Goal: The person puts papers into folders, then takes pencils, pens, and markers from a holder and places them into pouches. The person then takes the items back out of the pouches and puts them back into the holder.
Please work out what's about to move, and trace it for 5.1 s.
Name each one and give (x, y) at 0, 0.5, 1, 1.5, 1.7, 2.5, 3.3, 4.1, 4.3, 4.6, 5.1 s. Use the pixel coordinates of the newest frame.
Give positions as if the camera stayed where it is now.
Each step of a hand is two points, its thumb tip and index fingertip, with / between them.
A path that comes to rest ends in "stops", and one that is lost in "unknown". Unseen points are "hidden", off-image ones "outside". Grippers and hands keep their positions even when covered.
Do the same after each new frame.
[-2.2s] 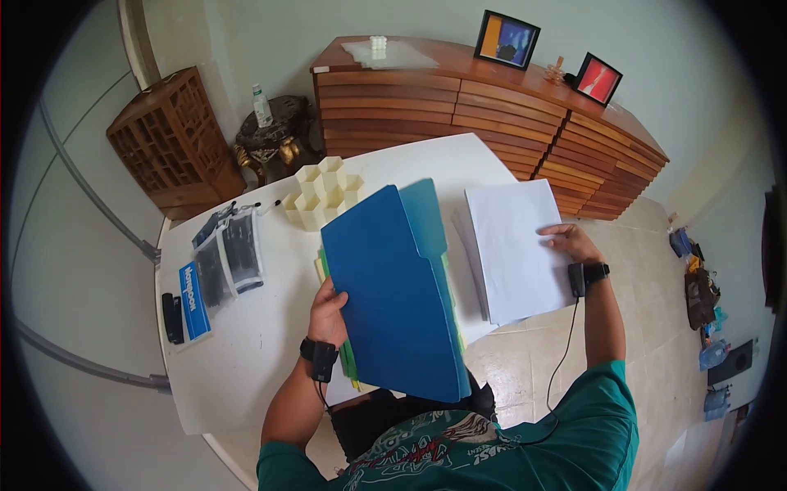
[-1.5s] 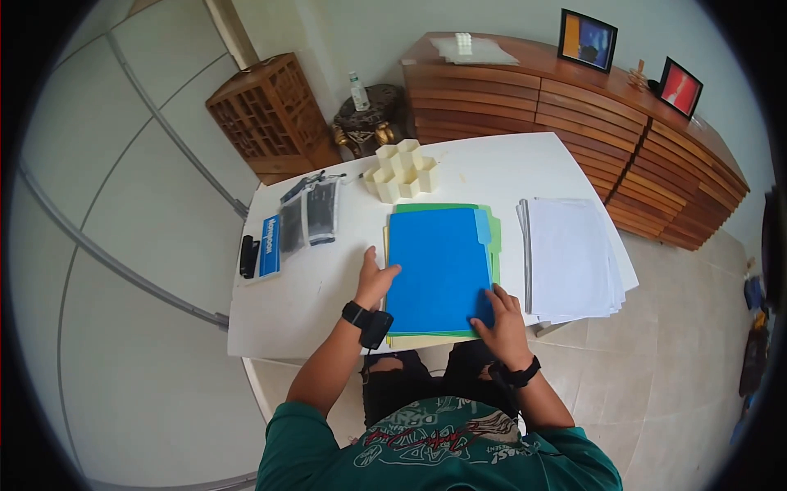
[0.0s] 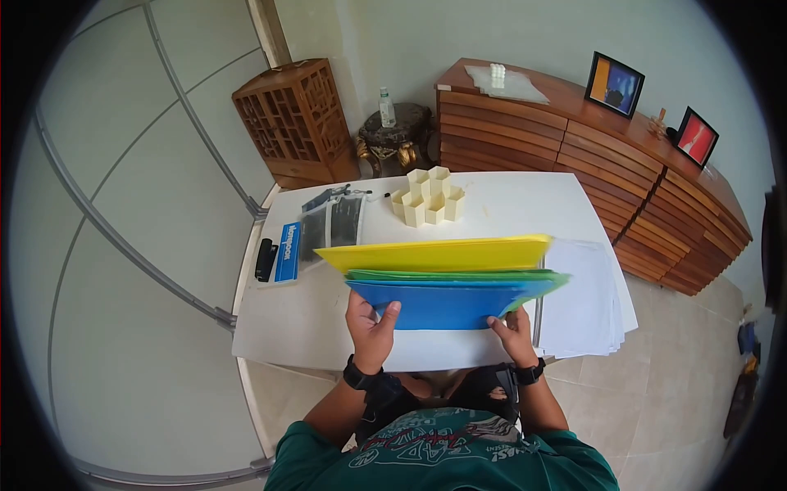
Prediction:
stack of colored folders: (443, 285) (447, 282) (440, 313) (449, 298) (448, 292) (523, 270) (524, 186) stops
stack of white paper: (580, 298) (580, 298) (580, 298) (580, 298) (580, 298) (580, 298) (580, 298) (599, 298) (614, 306) (629, 305) (604, 247)
left hand: (395, 302)/(376, 277) (391, 281)/(356, 237) (405, 327)/(401, 314) (406, 329)/(396, 310) (407, 329)/(398, 312) (430, 339)/(438, 331) (433, 346)/(436, 334) (558, 308)/(560, 285) (579, 319)/(585, 297) (587, 309)/(579, 275) (526, 275)/(524, 252)
right hand: (490, 319)/(496, 296) (481, 315)/(491, 288) (475, 325)/(476, 310) (473, 321)/(478, 309) (474, 317)/(480, 305) (554, 310)/(554, 299) (552, 194)/(555, 194) (632, 291)/(623, 297) (632, 299)/(627, 302) (647, 306)/(649, 299) (600, 288)/(604, 272)

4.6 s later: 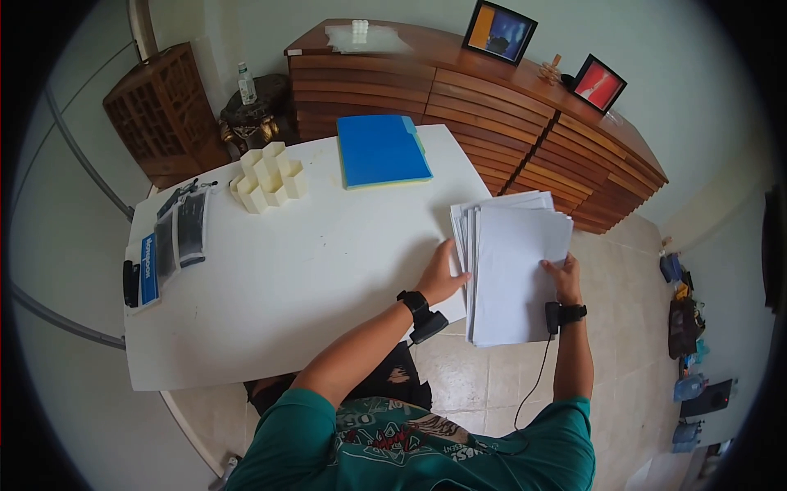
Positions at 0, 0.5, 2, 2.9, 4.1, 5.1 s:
stack of white paper: (514, 270) (437, 222) (241, 298) (161, 306) (163, 303) (225, 266)
left hand: (467, 274)/(451, 237) (359, 259)/(352, 232) (235, 270)/(216, 246) (210, 255)/(202, 241) (208, 242)/(210, 238) (229, 261)/(217, 242)
right hand: (543, 262)/(545, 254) (470, 256)/(477, 234) (360, 280)/(364, 263) (358, 243)/(373, 215) (351, 263)/(372, 193) (357, 241)/(364, 218)

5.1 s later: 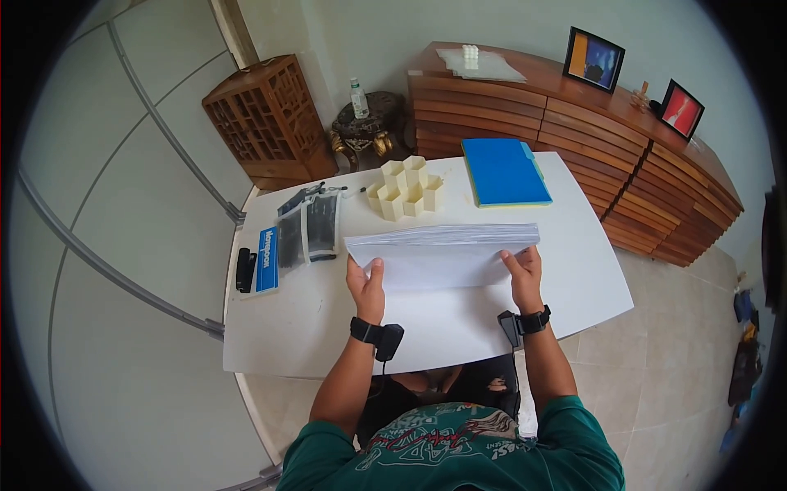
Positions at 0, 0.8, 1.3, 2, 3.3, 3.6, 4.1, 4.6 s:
left hand: (378, 259)/(366, 241) (413, 268)/(375, 219) (404, 263)/(389, 242) (398, 272)/(381, 246) (398, 292)/(388, 268) (389, 277)/(377, 250) (381, 254)/(371, 222) (396, 275)/(385, 252)
right hand: (502, 253)/(508, 233) (505, 241)/(509, 228) (490, 265)/(509, 218) (476, 271)/(477, 250) (474, 280)/(468, 265) (482, 267)/(476, 247) (492, 237)/(492, 202) (490, 259)/(488, 232)

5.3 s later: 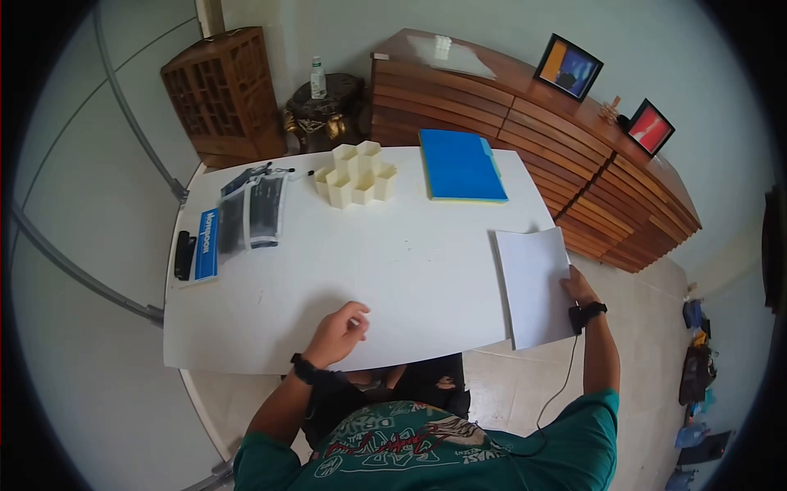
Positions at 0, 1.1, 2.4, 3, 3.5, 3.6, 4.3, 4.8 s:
white mesh zipper pouch: (234, 221) (234, 221) (312, 314) (326, 280) (329, 288) (330, 288) (332, 283) (343, 284)
bunch of black pens: (232, 222) (232, 222) (312, 319) (325, 285) (328, 292) (328, 293) (328, 286) (338, 285)
left hand: (367, 326)/(367, 316) (314, 331)/(312, 314) (315, 288)/(303, 265) (306, 238)/(305, 237) (315, 242)/(315, 233) (315, 242)/(315, 234) (286, 244)/(292, 232) (316, 245)/(325, 228)
right hand: (562, 280)/(562, 268) (487, 195)/(474, 186) (333, 270)/(328, 261) (375, 304)/(369, 303) (347, 261)/(334, 250) (348, 264)/(335, 253) (332, 274)/(329, 241) (332, 277)/(331, 258)

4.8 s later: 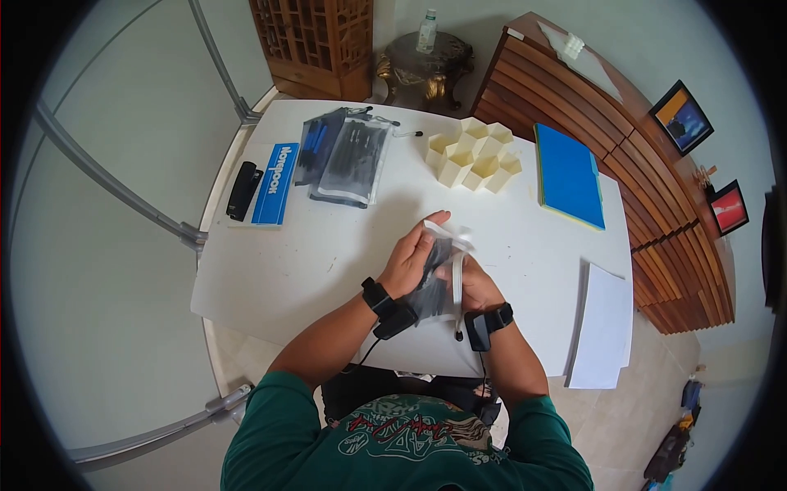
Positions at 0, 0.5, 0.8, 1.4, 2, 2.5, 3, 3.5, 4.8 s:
white mesh zipper pouch: (437, 277) (427, 256) (428, 260) (429, 265) (427, 264) (426, 264) (358, 272) (344, 268) (338, 269)
white mesh zipper pouch: (350, 161) (350, 161) (350, 161) (350, 161) (350, 161) (350, 161) (350, 161) (360, 155) (465, 255)
bunch of black pens: (430, 277) (468, 256) (504, 241) (505, 102) (476, 126) stops
bunch of black pens: (350, 158) (350, 158) (350, 158) (350, 158) (350, 158) (350, 158) (350, 158) (360, 150) (459, 251)
left hand: (428, 231)/(439, 212) (407, 215)/(412, 225) (406, 216)/(413, 224) (410, 218)/(413, 225) (410, 217)/(411, 223) (417, 221)/(413, 224) (359, 236)/(348, 239) (357, 180)/(324, 161) (377, 292)/(374, 259)
right hand: (435, 273)/(431, 244) (452, 249)/(465, 230) (489, 233)/(503, 222) (489, 85)/(505, 84) (466, 102)/(482, 88) (500, 228)/(502, 222) (501, 239)/(499, 234) (504, 238)/(502, 235) (486, 249)/(479, 252)

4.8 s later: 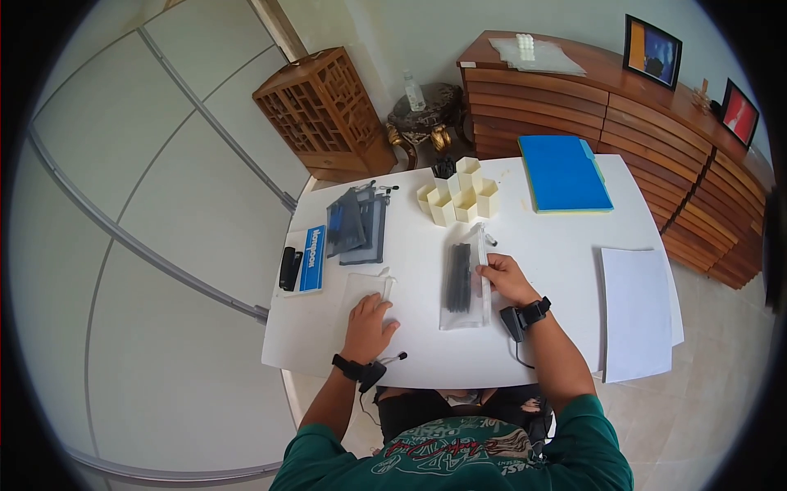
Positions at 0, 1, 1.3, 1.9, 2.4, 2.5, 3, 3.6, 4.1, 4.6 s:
white mesh zipper pouch: (465, 279) (470, 293) (466, 290) (453, 290) (448, 284) (450, 284) (484, 289) (460, 297) stops
bunch of black pens: (459, 277) (463, 298) (460, 295) (452, 298) (447, 294) (449, 294) (479, 301) (526, 245) (490, 136) (481, 143)
left hand: (395, 325)/(386, 299) (463, 275)/(471, 267) (458, 268)/(461, 259) (430, 249)/(437, 250) (420, 245)/(426, 245) (425, 245)/(431, 245) (464, 248)/(462, 241) (433, 257)/(432, 256) (441, 261)/(435, 258) (442, 261)/(435, 257)
right hand: (478, 268)/(474, 273) (492, 253)/(486, 236) (487, 255)/(484, 252) (487, 266)/(485, 273) (483, 276)/(469, 264) (478, 278)/(468, 268) (461, 284)/(455, 268) (526, 220)/(536, 209) (473, 115)/(488, 107) (460, 129)/(472, 121)

